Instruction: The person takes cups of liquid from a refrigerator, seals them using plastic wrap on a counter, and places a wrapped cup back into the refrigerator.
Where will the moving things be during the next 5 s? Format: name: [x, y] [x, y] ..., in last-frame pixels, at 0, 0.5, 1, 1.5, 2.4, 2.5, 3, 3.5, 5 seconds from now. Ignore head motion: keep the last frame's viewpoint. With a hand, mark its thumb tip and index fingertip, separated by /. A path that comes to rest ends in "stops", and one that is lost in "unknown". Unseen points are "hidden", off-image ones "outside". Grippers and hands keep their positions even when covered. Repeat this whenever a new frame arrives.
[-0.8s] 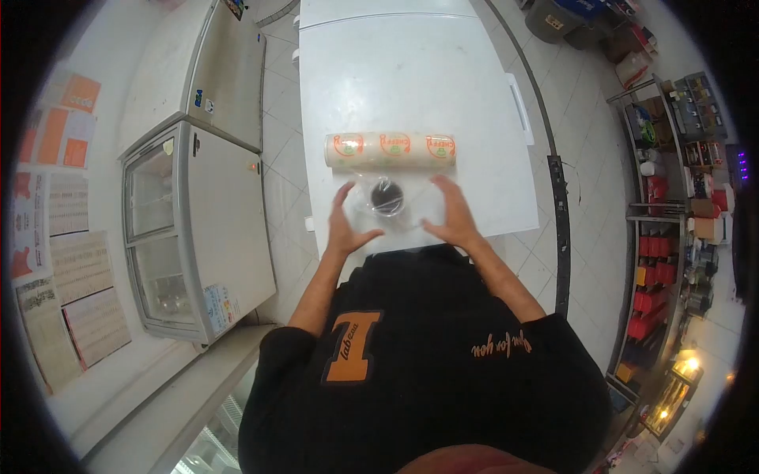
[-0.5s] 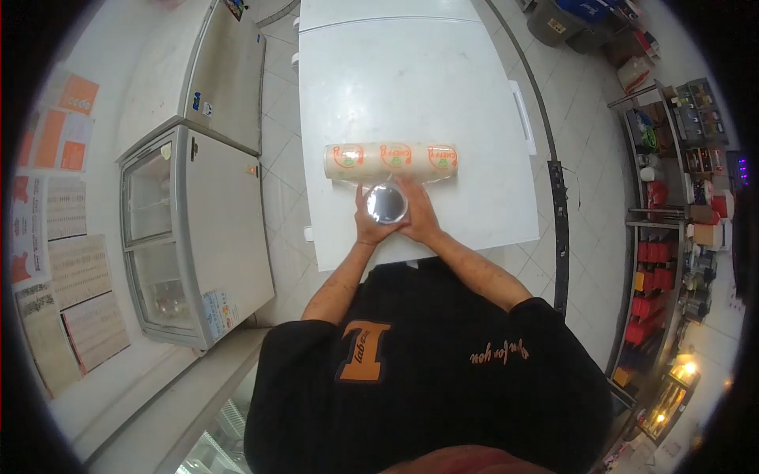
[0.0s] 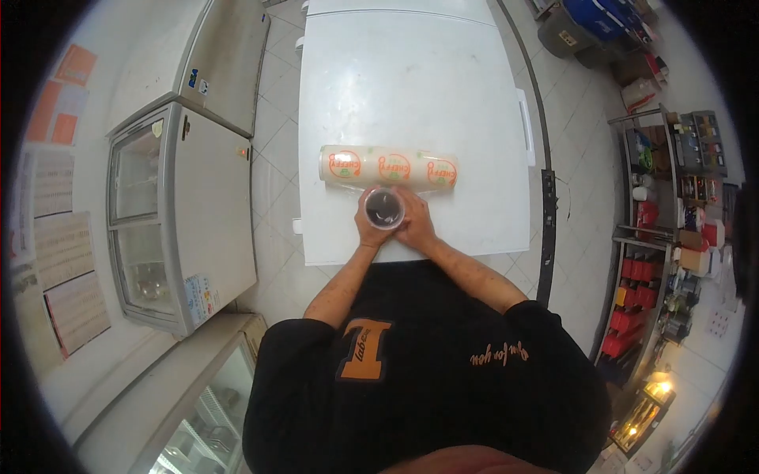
clear plastic cup of dark liquid: [383, 209] [380, 212] [376, 211] [378, 212] [375, 228] [374, 230] [354, 222] [365, 196] outside
plastic wrap roll with orange print: [388, 167] [377, 166] [377, 161] [391, 164] [401, 161] [403, 163] [397, 164] [415, 179] hidden
left hand: [405, 216]/[371, 189] [397, 210]/[374, 194] [394, 210]/[370, 195] [395, 210]/[372, 197] [393, 222]/[369, 213] [393, 223]/[368, 216] [378, 215]/[342, 211] [389, 176]/[344, 182] outside
right hand: [393, 223]/[396, 190] [371, 176]/[349, 144] [364, 165]/[348, 128] [369, 178]/[361, 180] [362, 138]/[360, 128] [367, 135]/[365, 124] [397, 193]/[388, 172] [409, 206]/[394, 180] outside

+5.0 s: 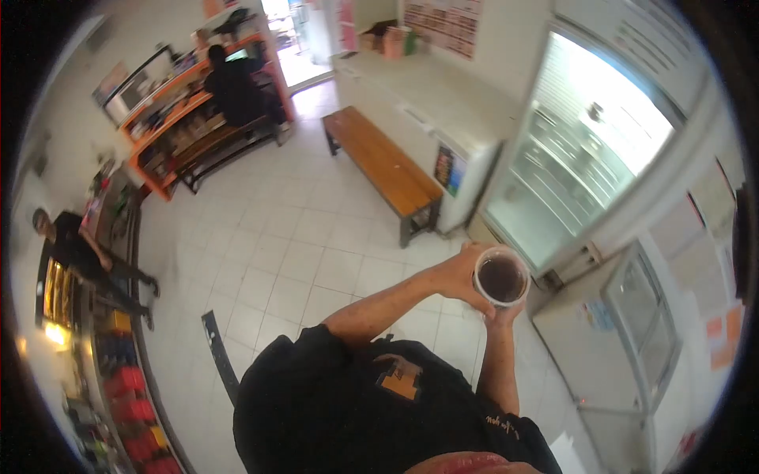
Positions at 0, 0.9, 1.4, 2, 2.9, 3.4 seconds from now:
clear plastic cup of dark liquid: [502, 277] [352, 126] [346, 74] [431, 64] [589, 100] [568, 67]
glass refrigerator door: [572, 152] [516, 153] [521, 125] [517, 76] [606, 125] [554, 47]
left hand: [495, 321]/[520, 269] [375, 140]/[348, 129] [366, 91]/[354, 75] [432, 86]/[438, 78] [598, 112]/[587, 95] [545, 81]/[555, 83]
right hand: [520, 276]/[507, 260] [518, 35]/[521, 25] [549, 25]/[564, 20] [540, 36]/[561, 37] [648, 141]/[664, 135] [552, 71]/[578, 59]

